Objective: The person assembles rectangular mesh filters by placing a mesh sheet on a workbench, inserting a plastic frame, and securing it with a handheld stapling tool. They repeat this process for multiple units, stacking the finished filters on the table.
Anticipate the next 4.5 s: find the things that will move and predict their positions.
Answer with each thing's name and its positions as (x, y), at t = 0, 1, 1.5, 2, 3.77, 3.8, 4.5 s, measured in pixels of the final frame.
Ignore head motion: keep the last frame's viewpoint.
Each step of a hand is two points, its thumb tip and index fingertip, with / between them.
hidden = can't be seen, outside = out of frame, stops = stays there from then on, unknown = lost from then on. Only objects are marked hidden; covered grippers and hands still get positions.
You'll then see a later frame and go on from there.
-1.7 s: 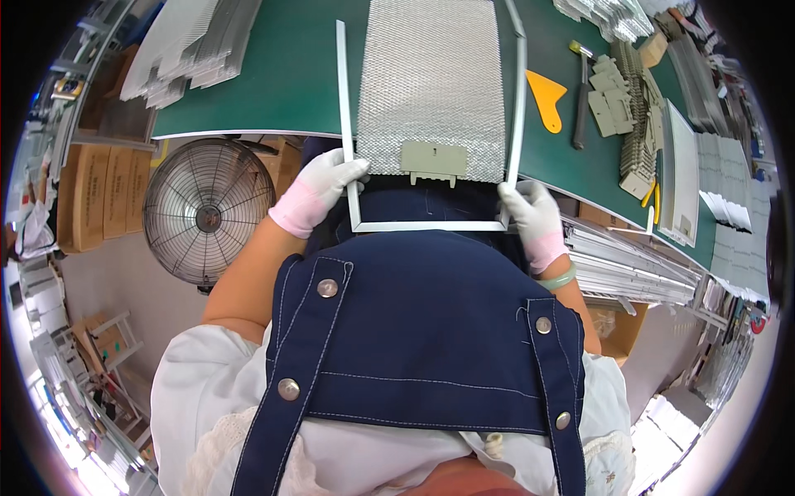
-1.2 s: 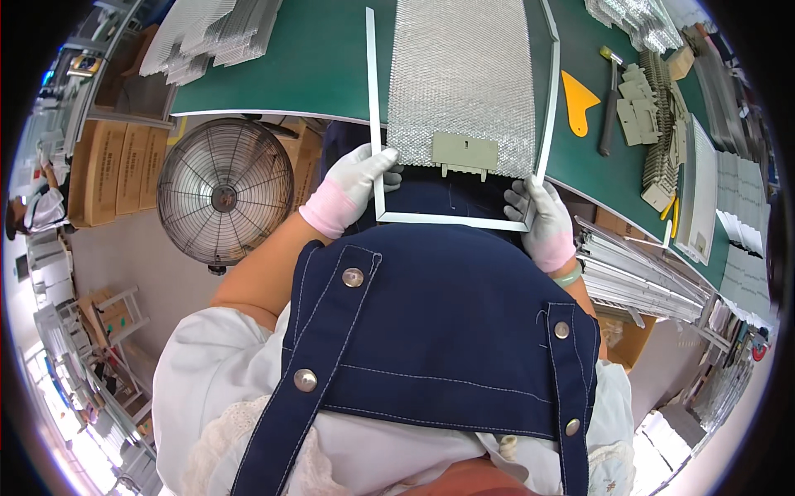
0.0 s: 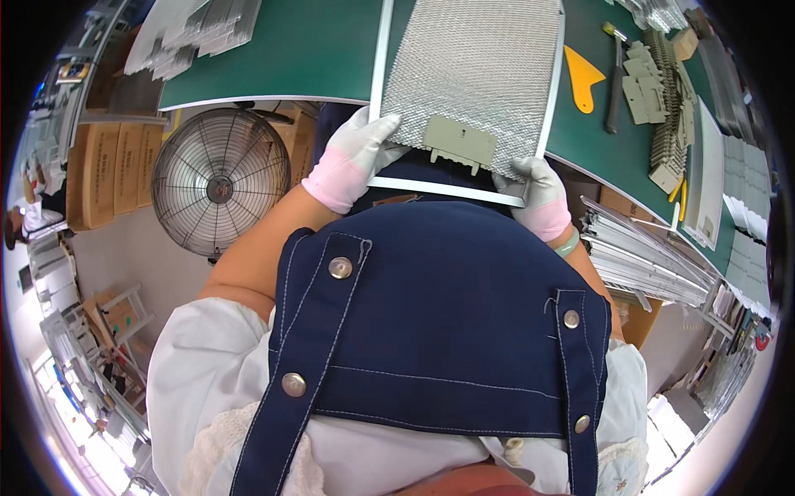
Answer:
silver mesh sheet: (472, 68) (467, 96) (468, 90) (468, 89) (474, 94) (476, 92) (475, 77)
gray plastic latch plate: (460, 141) (468, 158) (462, 154) (464, 153) (467, 159) (469, 159) (458, 168)
left hand: (393, 114)/(403, 105) (403, 156)/(406, 137) (407, 141)/(416, 130) (416, 138)/(427, 143) (417, 131)/(427, 128) (418, 132)/(428, 129) (408, 117)/(414, 115)
right hand: (520, 158)/(520, 153) (528, 149)/(519, 139) (518, 151)/(510, 140) (518, 151)/(508, 148) (531, 161)/(522, 151) (534, 160)/(526, 149) (517, 178)/(494, 165)

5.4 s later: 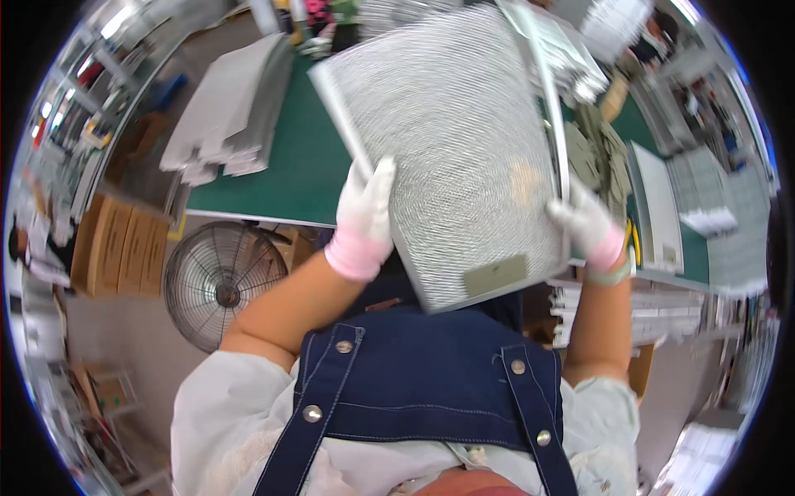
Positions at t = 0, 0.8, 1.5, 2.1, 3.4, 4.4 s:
silver mesh sheet: (455, 155) (460, 248) (457, 252) (458, 250) (436, 258) (436, 259)
silver filter frame: (455, 159) (460, 248) (457, 252) (458, 250) (436, 258) (436, 259)
gray plastic latch plate: (494, 274) (556, 290) (554, 291) (554, 286) hidden hidden
yellow plastic scraper: (525, 184) (525, 184) (525, 184) (525, 184) (519, 223) (509, 218)
left hand: (391, 162)/(393, 146) (508, 209)/(491, 181) (520, 227)/(498, 198) (521, 202)/(503, 186) (491, 201)/(472, 198) (487, 202)/(474, 199)
right hand: (547, 204)/(536, 178) (543, 214)/(559, 204) (546, 213)/(551, 217) (564, 213)/(559, 192) (535, 248)/(538, 240) (512, 252)/(511, 252)

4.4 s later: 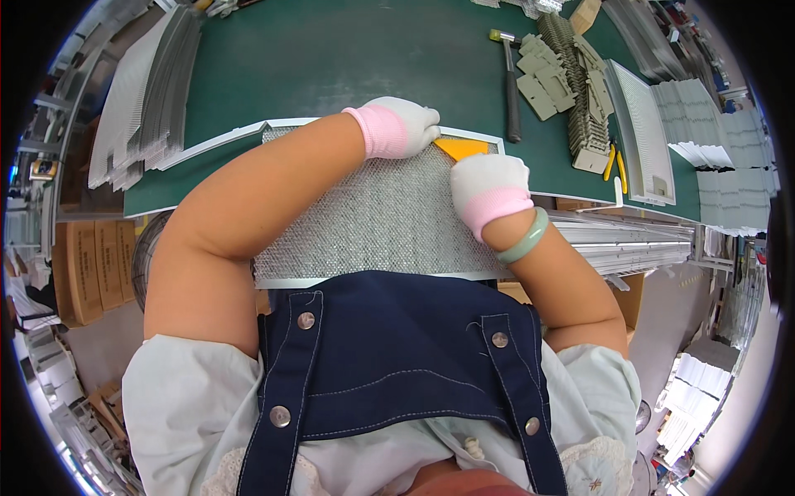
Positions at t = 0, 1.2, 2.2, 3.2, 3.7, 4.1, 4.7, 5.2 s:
silver mesh sheet: (383, 205) (373, 185) (353, 213) outside (514, 139) (448, 254) (399, 12) outside
silver filter frame: (383, 205) (373, 185) (353, 213) outside (514, 139) (448, 254) (399, 12) outside
gray plastic latch plate: hidden (507, 198) (507, 238) (342, 123) (359, 146) (367, 156) (355, 131) (335, 131)
yellow plastic scraper: (462, 149) (448, 84) hidden (470, 103) stops
left hand: (434, 132)/(420, 128) (420, 113)/(400, 100) (327, 129)/(300, 128) (149, 16)/outside (335, 192)/(338, 151) (338, 274)/(340, 244) outside outside
right hand: (470, 188)/(471, 188) (442, 98)/(461, 105) (375, 123)/(401, 127) (528, 5)/outside (456, 149)/(442, 125) (441, 152)/(430, 137) (437, 123)/(431, 83) outside

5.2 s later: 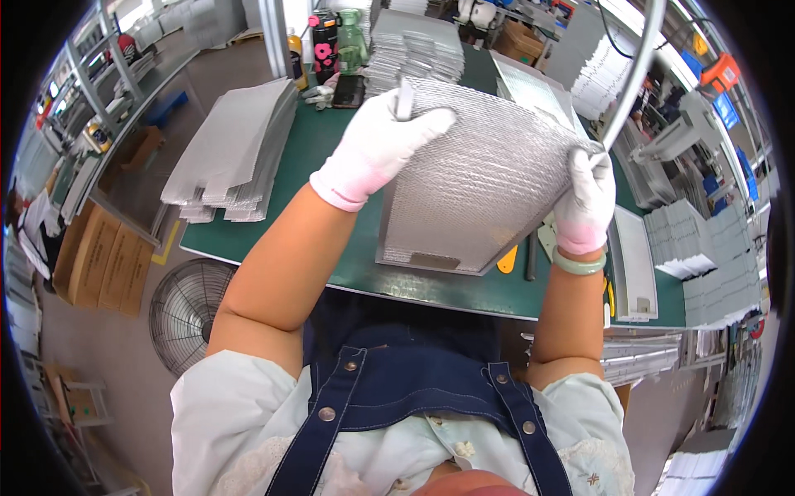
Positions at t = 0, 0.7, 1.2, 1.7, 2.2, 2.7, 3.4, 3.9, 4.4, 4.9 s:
silver mesh sheet: (478, 180) (475, 182) (470, 185) (475, 259) (476, 262) (476, 263) (475, 267) (471, 273) (469, 280) (463, 290)
silver filter frame: (478, 180) (476, 178) (471, 182) (475, 256) (476, 262) (476, 263) (475, 267) (471, 273) (469, 280) (463, 290)
gray plastic latch plate: (435, 262) (445, 261) (441, 263) (445, 357) (445, 359) (438, 359) (445, 360) (442, 360) (439, 363) (439, 366)
left hand: (447, 118)/(448, 107) (437, 120)/(437, 104) (436, 126)/(445, 108) (442, 181)/(458, 175) (457, 182)/(471, 177) (448, 159)/(431, 128) (456, 169)/(445, 132) (456, 180)/(445, 139) (458, 199)/(450, 158) (452, 209)/(439, 164)
right hand: (574, 153)/(577, 136) (566, 146)/(574, 105) (567, 149)/(562, 117) (555, 196)/(553, 160) (546, 194)/(546, 172) (551, 199)/(552, 181) (519, 182)/(524, 172) (497, 177)/(501, 169) (500, 199)/(507, 182) (468, 201)/(484, 182)

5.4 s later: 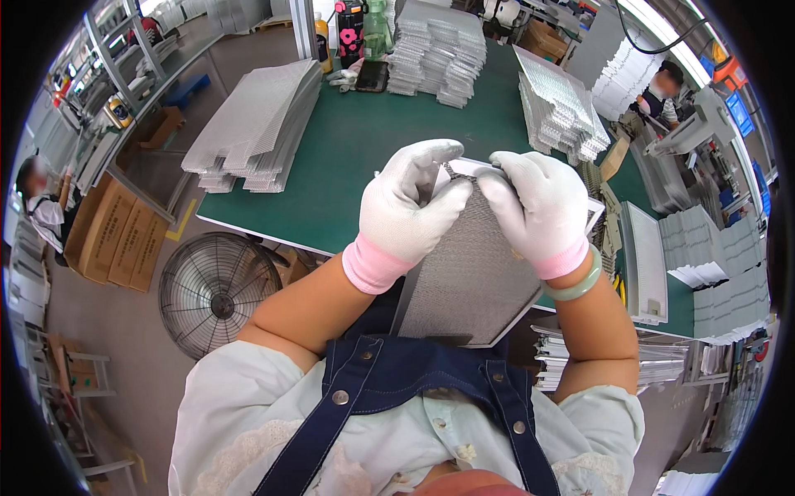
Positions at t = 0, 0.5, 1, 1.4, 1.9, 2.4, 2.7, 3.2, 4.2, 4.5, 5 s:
silver mesh sheet: (472, 267) (478, 264) (477, 149) (477, 155) (477, 151) (471, 149) (470, 150) (471, 151) (489, 151) stops
silver filter frame: (472, 267) (478, 264) (483, 145) (480, 151) (480, 148) (474, 148) (473, 148) (474, 147) (489, 151) stops
gray plastic latch plate: (450, 339) (450, 338) (446, 97) (454, 106) (452, 108) (446, 108) (445, 109) (446, 109) (463, 104) stops
small yellow-tipped hammer: hidden hidden (562, 202) (547, 217) (605, 207) (593, 210) (593, 206) (571, 204) (566, 231) stops
orange power screwdriver with gray feeder: (704, 117) (704, 117) (704, 117) (704, 117) (704, 117) (704, 117) (704, 117) (704, 117) (657, 103) (646, 139) (652, 148)
left hand: (465, 188)/(450, 148) (465, 206)/(451, 150) (540, 237)/(541, 197) (528, 228)/(521, 201) (532, 229)/(525, 198) (529, 230)/(519, 197) (524, 230)/(518, 199) (524, 230)/(516, 200) (544, 224)/(539, 201) (559, 223)/(565, 195) (560, 222)/(562, 198)
right hand: (482, 181)/(497, 163) (497, 177)/(508, 159) (517, 247)/(526, 225) (537, 228)/(550, 232) (605, 239)/(606, 225) (619, 240)/(620, 209) (625, 239)/(625, 203) (587, 249)/(589, 220) (706, 58)/(698, 44) (711, 100)/(705, 81) (718, 141)/(713, 106)

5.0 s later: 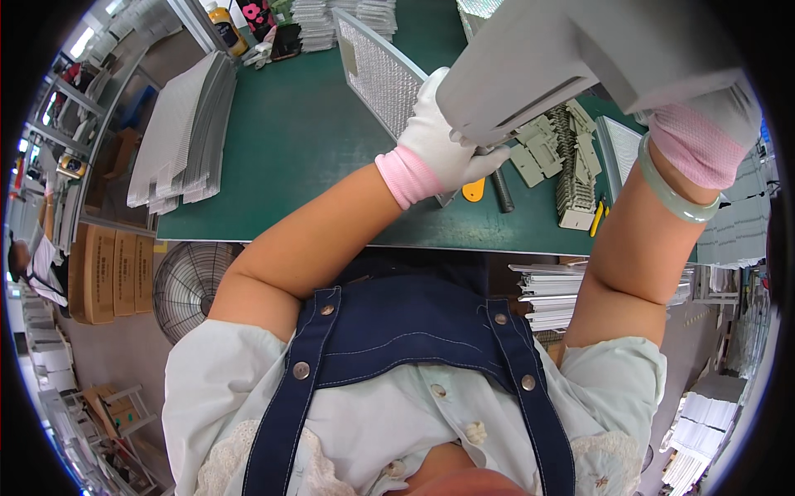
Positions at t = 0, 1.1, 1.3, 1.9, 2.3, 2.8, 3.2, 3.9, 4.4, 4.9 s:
silver mesh sheet: (395, 97) (399, 96) (400, 94) (340, 182) (346, 202) (471, 286) (484, 268) (500, 245) (502, 249) (502, 252)
silver filter frame: (395, 97) (399, 96) (400, 94) (340, 182) (346, 202) (481, 279) (515, 291) (504, 239) (505, 245) (503, 247)
gray plastic latch plate: (350, 57) (356, 55) (358, 55) (316, 128) (314, 130) (472, 274) (495, 247) (523, 212) (524, 222) (521, 227)
orange power screwdriver with gray feeder: (584, 52) (519, 46) (536, 50) (597, 39) (615, 64) (628, 93) (538, 135) (596, 106) (588, 117) (581, 125)
left hand: (502, 160)/(503, 130) (507, 152)/(503, 123) (510, 158)/(507, 126) (434, 257)/(436, 235) (309, 135)/(288, 121) (418, 250)/(425, 231) (444, 285)/(454, 271) (484, 203)/(472, 188) (491, 214)/(474, 194) (490, 217)/(477, 193)

